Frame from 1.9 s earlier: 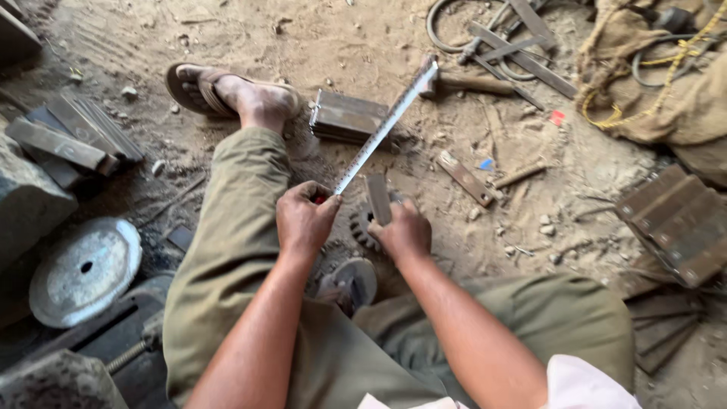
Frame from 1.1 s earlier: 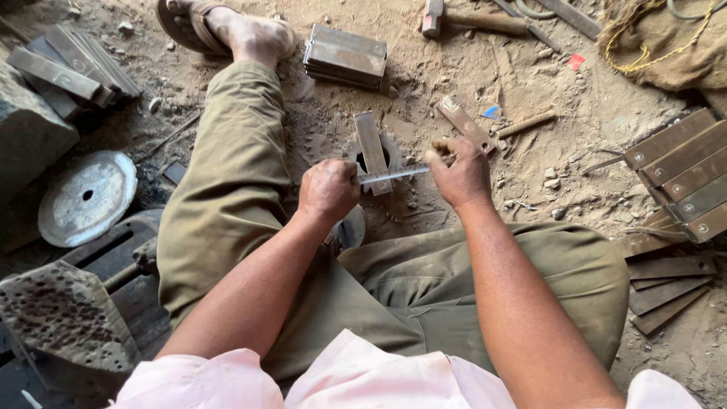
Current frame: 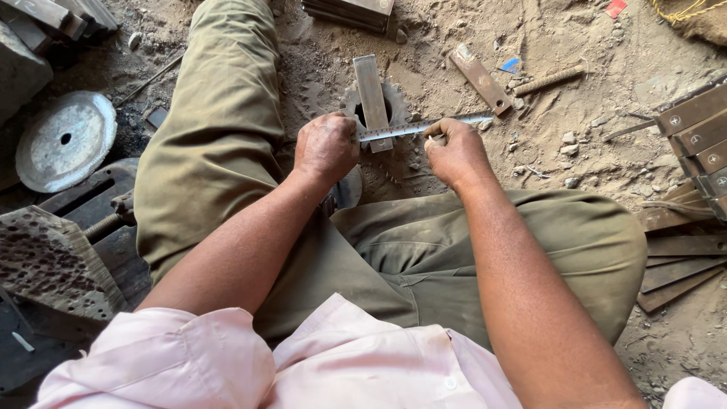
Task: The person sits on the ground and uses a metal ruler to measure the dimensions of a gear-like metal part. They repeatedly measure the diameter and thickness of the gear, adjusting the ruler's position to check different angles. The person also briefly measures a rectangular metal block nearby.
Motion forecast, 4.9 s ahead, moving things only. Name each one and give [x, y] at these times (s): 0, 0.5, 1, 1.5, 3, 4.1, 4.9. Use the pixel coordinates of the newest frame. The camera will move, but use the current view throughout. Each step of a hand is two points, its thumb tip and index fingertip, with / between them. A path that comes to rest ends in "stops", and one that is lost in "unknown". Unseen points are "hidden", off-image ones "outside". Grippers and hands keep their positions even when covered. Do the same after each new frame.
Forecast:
tape measure with red case: [407, 130] [410, 125] [408, 124] [408, 124] [421, 123] stops
small white chalk piece: [432, 139] [410, 140] [401, 140] [399, 141] [402, 139] [401, 139] [385, 135]
right hand: [428, 145]/[427, 137] [409, 145]/[412, 143] [400, 147]/[404, 144] [399, 147]/[404, 147] [401, 145]/[406, 147] [400, 145]/[407, 147] [384, 139]/[389, 139]

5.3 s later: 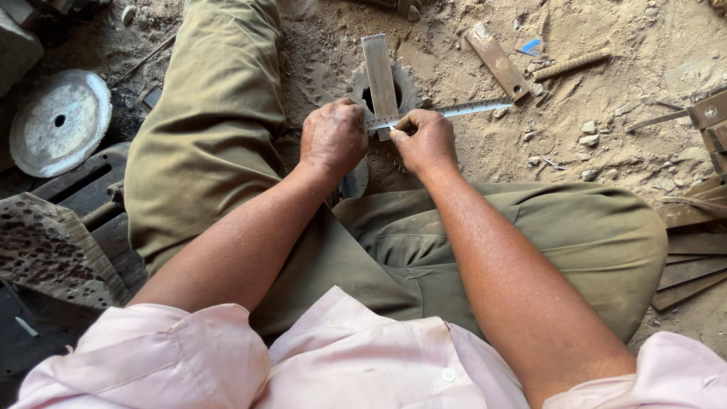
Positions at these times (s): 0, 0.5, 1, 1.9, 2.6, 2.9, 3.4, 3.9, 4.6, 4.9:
tape measure with red case: [429, 112] [432, 112] [433, 113] [376, 40] [397, 31] [407, 38] [407, 112] [413, 114] [410, 113] [407, 109]
flat rectangular steel plate: [381, 85] [381, 85] [381, 85] [387, 90] [370, 118] stops
small white chalk piece: [392, 128] [392, 130] [392, 130] hidden [424, 98] [434, 89] [465, 90] [463, 94] [444, 105] [410, 116]
left hand: [358, 122]/[361, 126] [358, 123]/[360, 126] [358, 122]/[360, 124] [329, 91]/[323, 94] [331, 91]/[323, 92] [333, 97]/[326, 98] [348, 104]/[349, 106] [351, 104]/[355, 105] [352, 100]/[356, 102] [347, 98]/[354, 99]
right hand: [391, 134]/[396, 132] [392, 133]/[395, 132] [394, 135]/[395, 137] [379, 143]/[408, 129] [418, 104]/[421, 92] [431, 95]/[433, 84] [465, 90]/[466, 91] [462, 94]/[464, 93] [442, 113]/[443, 105] [408, 122]/[413, 119]

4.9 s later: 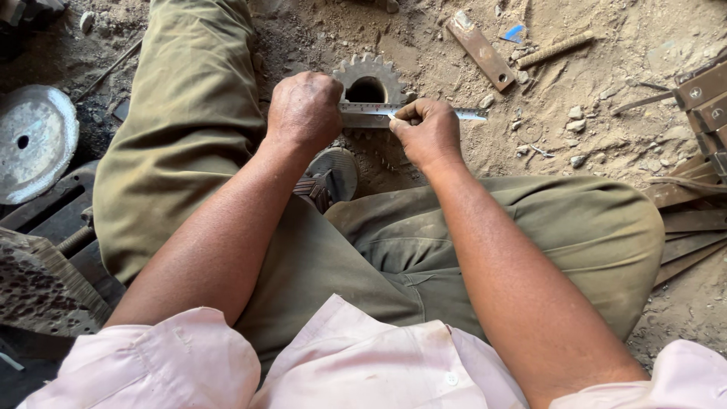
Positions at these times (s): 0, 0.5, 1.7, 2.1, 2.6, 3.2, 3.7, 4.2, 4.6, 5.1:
tape measure with red case: [389, 110] [383, 108] [381, 108] [391, 76] [384, 88] [384, 88] [387, 88] [381, 96] [380, 109] [382, 109]
small white chalk piece: [392, 117] [385, 116] [381, 121] [423, 79] [379, 114] [378, 113] [380, 119] [426, 80] [421, 93] [420, 94]
left hand: [327, 102]/[334, 103] [329, 106]/[335, 102] [328, 107]/[333, 101] [314, 77]/[318, 90] [306, 91]/[316, 95] [311, 99]/[320, 94] [312, 99]/[318, 95] [312, 94]/[321, 98] [322, 103]/[325, 102] [325, 103]/[328, 104]
right hand: [391, 123]/[395, 120] [385, 124]/[390, 123] [384, 127]/[387, 127] [419, 90]/[426, 87] [381, 120]/[381, 115] [380, 118]/[382, 115] [383, 124]/[382, 122] [427, 85]/[435, 75] [421, 96]/[415, 85] [415, 101]/[417, 88]

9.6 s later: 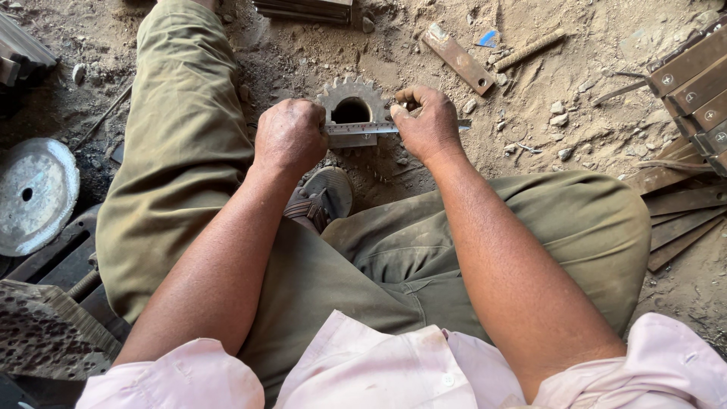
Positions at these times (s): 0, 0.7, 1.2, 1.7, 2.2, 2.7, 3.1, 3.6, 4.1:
tape measure with red case: [369, 127] [368, 127] [370, 109] [296, 7] outside outside outside outside outside
flat rectangular steel plate: [342, 141] [342, 141] [342, 141] [310, 147] [581, 54] outside [695, 79] stops
small white chalk piece: [402, 107] [402, 107] [413, 87] [335, 123] hidden hidden hidden hidden hidden
left hand: [319, 127]/[318, 128] [320, 128]/[319, 127] [309, 109]/[311, 116] [274, 76]/[267, 67] [289, 79]/[283, 73] [304, 81]/[295, 77] [297, 68]/[290, 67] [271, 42]/[266, 38] [265, 32]/[262, 31]
right hand: [394, 111]/[397, 103] [394, 111]/[396, 104] [409, 85]/[409, 82] [344, 156]/[335, 135] [572, 48]/[586, 56] [702, 78]/outside [552, 58]/[574, 39] [344, 35]/outside [339, 35]/[345, 2]

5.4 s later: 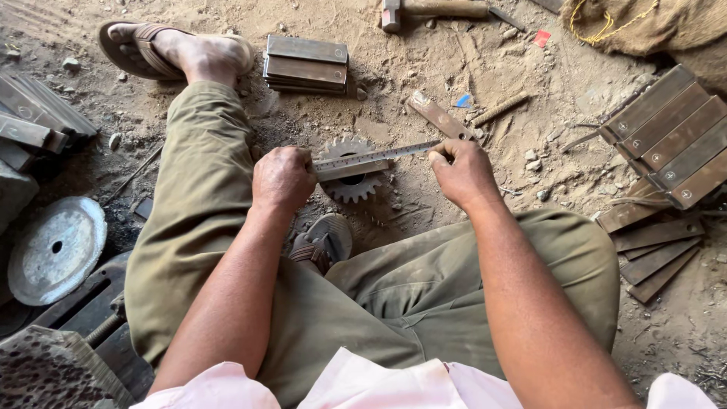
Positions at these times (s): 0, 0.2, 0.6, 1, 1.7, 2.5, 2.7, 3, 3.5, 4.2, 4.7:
tape measure with red case: [375, 156] [371, 159] [374, 139] [385, 134] [410, 198] [400, 223] [401, 233] [401, 227] [425, 191] [428, 183] [430, 181]
small white chalk piece: [435, 155] [436, 154] hidden hidden hidden hidden hidden hidden [520, 155] [530, 147] [527, 150]
left hand: [305, 163]/[309, 168] [308, 165]/[309, 167] [317, 166]/[311, 160] [324, 169]/[315, 165] [350, 209]/[345, 206] [352, 240]/[355, 229] [342, 264]/[344, 253] [348, 253]/[353, 240] [353, 231]/[354, 220] stops
right hand: [430, 156]/[431, 159] [434, 156]/[430, 153] [465, 179]/[456, 174] [467, 202]/[478, 206] [453, 205]/[466, 181] [439, 219]/[439, 211] [450, 223]/[449, 215] [445, 220]/[445, 210] [508, 172]/[511, 136] [521, 171]/[531, 126] [516, 161]/[527, 132]

